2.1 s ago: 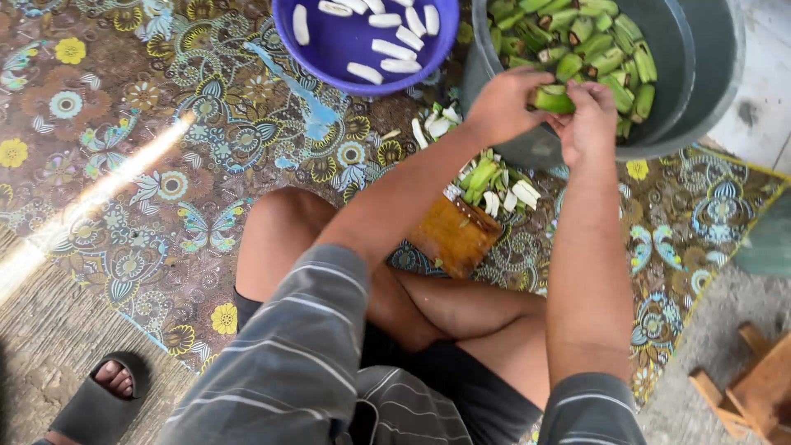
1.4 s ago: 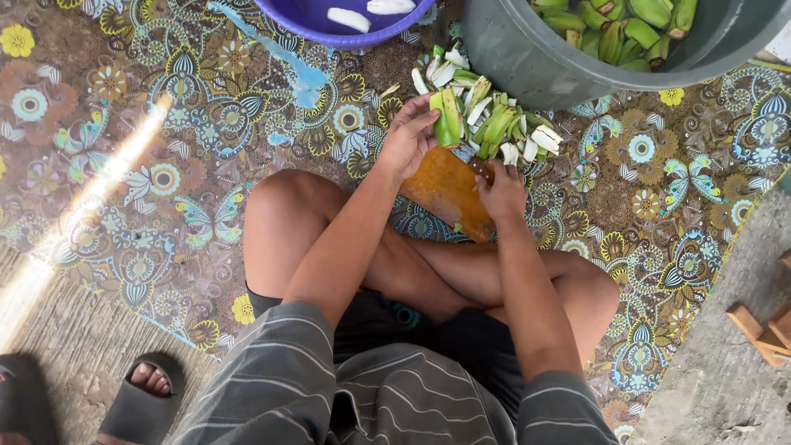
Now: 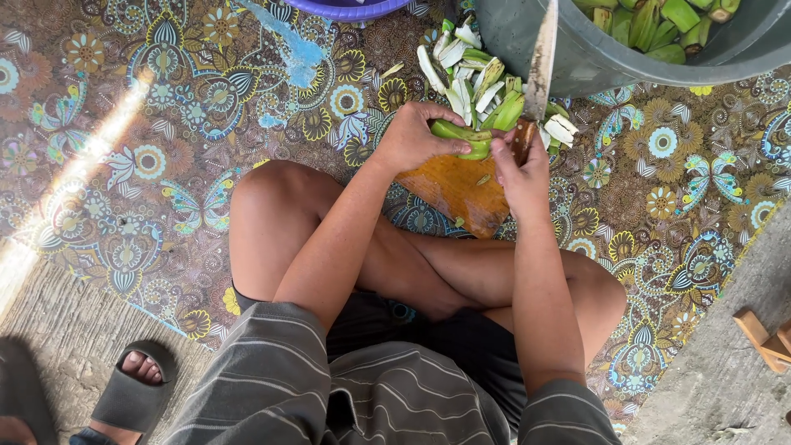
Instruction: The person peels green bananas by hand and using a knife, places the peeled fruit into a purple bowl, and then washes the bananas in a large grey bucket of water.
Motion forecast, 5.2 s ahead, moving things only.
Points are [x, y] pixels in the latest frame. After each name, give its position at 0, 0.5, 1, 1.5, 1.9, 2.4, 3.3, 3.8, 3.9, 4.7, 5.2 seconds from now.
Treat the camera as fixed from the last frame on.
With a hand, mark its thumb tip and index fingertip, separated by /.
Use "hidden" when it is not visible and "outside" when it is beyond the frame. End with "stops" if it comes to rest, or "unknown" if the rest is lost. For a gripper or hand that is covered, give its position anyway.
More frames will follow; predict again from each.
green banana: [462, 138] [477, 121] [481, 121] [477, 121] [478, 125] [473, 127] [481, 125] [484, 160] [484, 153] [492, 128] [476, 104]
knife with wooden handle: [538, 84] [550, 112] [549, 112] [556, 107] [506, 136] [539, 124] [566, 105] [586, 96] [595, 94] [544, 110] [561, 95]
left hand: [470, 150]/[463, 125] [474, 124]/[461, 97] [480, 124]/[467, 88] [480, 130]/[475, 89] [485, 139]/[470, 88] [488, 144]/[478, 102] [480, 128]/[478, 107] [488, 155]/[490, 138] [483, 149]/[486, 132] [500, 140]/[498, 113] [469, 118]/[469, 83]
right hand: [500, 144]/[507, 145] [486, 145]/[509, 127] [479, 148]/[505, 137] [481, 153]/[503, 157] [469, 150]/[502, 155] [469, 164]/[497, 150] [490, 151]/[513, 159] [507, 143]/[529, 149] [511, 142]/[535, 148] [477, 155]/[511, 156] [538, 162]/[539, 154]

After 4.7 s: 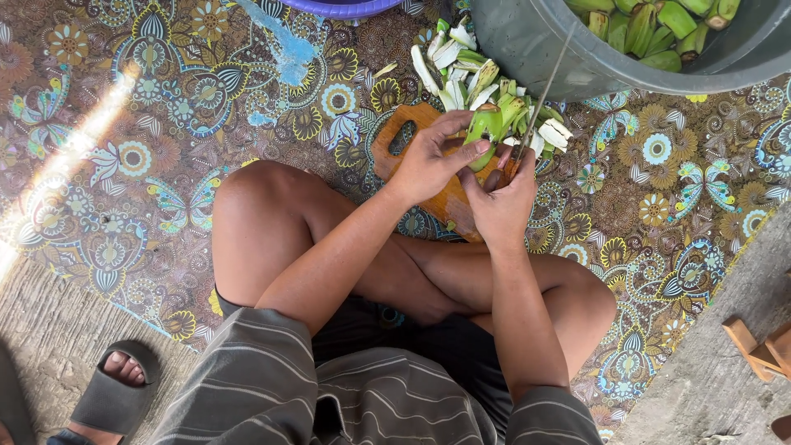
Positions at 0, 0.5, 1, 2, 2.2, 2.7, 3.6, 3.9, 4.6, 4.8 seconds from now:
green banana: [483, 133] [466, 110] [453, 84] [450, 80] [449, 79] [443, 76] [442, 62] [437, 67] [448, 72] [444, 71]
knife with wooden handle: [535, 117] [552, 103] [498, 144] [492, 145] [491, 145] [485, 136] [478, 153] [505, 140] [484, 128] [481, 129]
left hand: [491, 146]/[489, 119] [459, 124]/[459, 88] [450, 102]/[438, 65] [445, 98]/[439, 63] [442, 98]/[437, 64] [442, 97]/[428, 63] [443, 80]/[421, 42] [432, 82]/[415, 45] [445, 90]/[434, 54] [445, 88]/[433, 52]
right hand: [467, 161]/[502, 163] [529, 170]/[530, 162] [512, 191]/[511, 166] [512, 188]/[502, 195] [511, 185]/[503, 178] [514, 187]/[512, 215] [499, 183]/[507, 216] [521, 180]/[517, 159] [510, 179]/[504, 216] [509, 180]/[505, 219]

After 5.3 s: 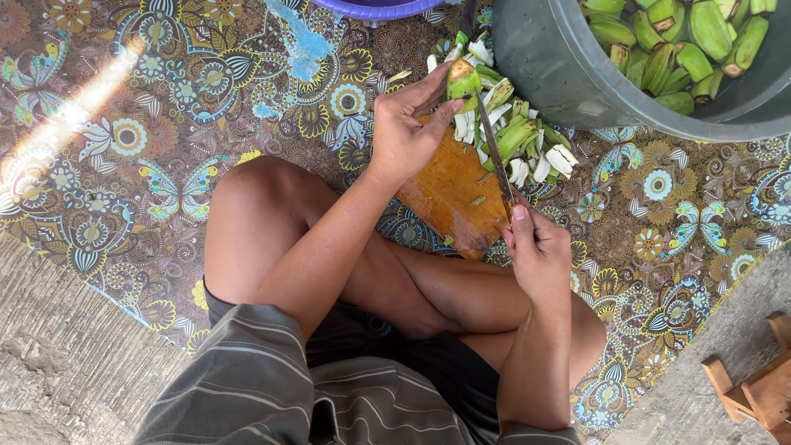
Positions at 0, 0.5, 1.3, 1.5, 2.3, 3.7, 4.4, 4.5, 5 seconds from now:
green banana: [463, 84] [454, 77] [472, 90] [473, 92] [467, 86] [468, 69] [475, 88] [477, 90] [467, 88]
knife with wooden handle: [494, 155] [490, 160] [501, 150] [501, 149] [496, 150] [466, 169] [503, 147] [503, 148] [497, 148]
left hand: [460, 105]/[449, 69] [452, 97]/[435, 60] [470, 109]/[454, 69] [472, 110]/[462, 72] [465, 105]/[450, 69] [466, 80]/[451, 40] [473, 109]/[459, 69] [474, 110]/[461, 70] [466, 106]/[451, 70]
right hand: [517, 209]/[515, 244] [514, 210]/[515, 244] [520, 205]/[516, 239] [521, 204]/[517, 239] [520, 206]/[518, 242] [481, 194]/[469, 217] [521, 203]/[513, 232] [519, 203]/[502, 200] [519, 204]/[503, 228]

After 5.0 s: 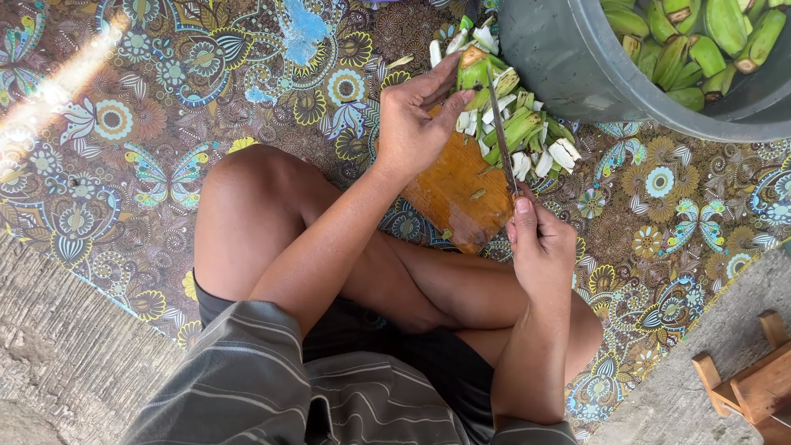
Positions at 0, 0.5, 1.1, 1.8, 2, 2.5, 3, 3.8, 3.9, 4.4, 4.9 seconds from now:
green banana: [473, 77] [459, 59] [453, 44] [484, 77] [484, 79] [474, 74] [474, 76] [484, 77] [484, 77] [475, 68] [465, 51]
knife with wooden handle: [502, 141] [489, 155] [482, 152] [507, 143] [509, 143] [501, 147] [498, 147] [510, 145] [510, 145] [499, 147] [490, 153]
left hand: [472, 96]/[457, 57] [455, 76]/[439, 37] [446, 56]/[434, 15] [481, 98]/[469, 56] [481, 97]/[468, 58] [470, 91]/[460, 55] [470, 92]/[456, 55] [480, 97]/[469, 57] [480, 97]/[470, 59] [470, 89]/[459, 55] [459, 64]/[445, 25]
right hand: [523, 201]/[506, 225] [511, 202]/[507, 242] [493, 187]/[480, 193] [524, 199]/[509, 230] [524, 199]/[513, 231] [522, 202]/[513, 231] [517, 202]/[506, 235] [527, 208]/[514, 191] [526, 207]/[513, 188] [521, 203]/[507, 241] [507, 196]/[495, 233]

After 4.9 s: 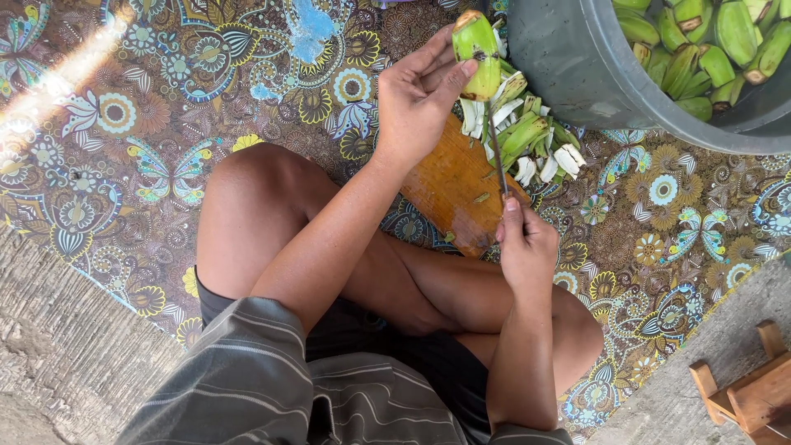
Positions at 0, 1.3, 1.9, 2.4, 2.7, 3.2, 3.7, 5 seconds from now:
green banana: [477, 56] [489, 171] [494, 164] [493, 172] [496, 168] [491, 184] [495, 180] [483, 170]
knife with wooden handle: [497, 158] [456, 120] stops
left hand: [470, 69]/[458, 29] [496, 164]/[490, 149] [498, 162]/[491, 157] [498, 170]/[494, 161] [502, 173]/[493, 154] [497, 185]/[495, 169] [494, 193]/[494, 164] [495, 167]/[490, 155]
right hand: [514, 202]/[500, 239] [518, 173]/[500, 191] [497, 184]/[496, 196] [518, 190]/[495, 202] [502, 188]/[488, 196] [522, 185]/[497, 209] [500, 192]/[499, 194] [511, 182]/[493, 187]

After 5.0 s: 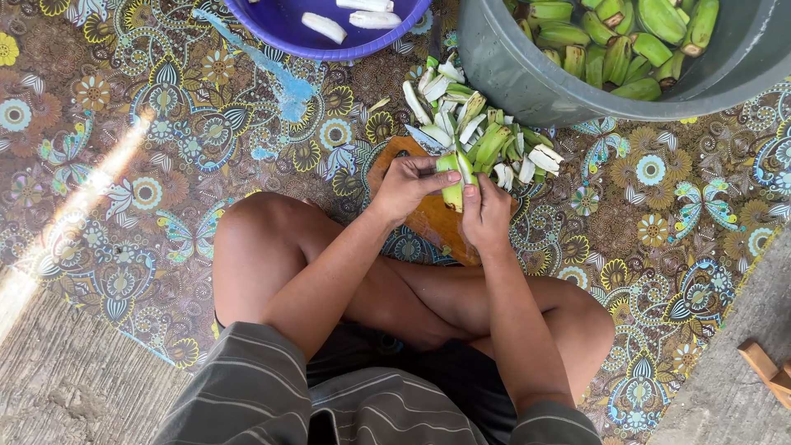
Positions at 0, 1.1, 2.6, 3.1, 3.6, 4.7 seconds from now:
left hand: [461, 175]/[458, 166] [473, 188]/[466, 177] [462, 198]/[455, 164] [454, 192]/[448, 161] [446, 178]/[445, 165] [444, 181]/[433, 150]
right hand: [477, 185]/[467, 193] [478, 181]/[484, 209] [482, 170]/[464, 183] [478, 171]/[464, 190] [458, 183]/[460, 201] [477, 180]/[480, 163]

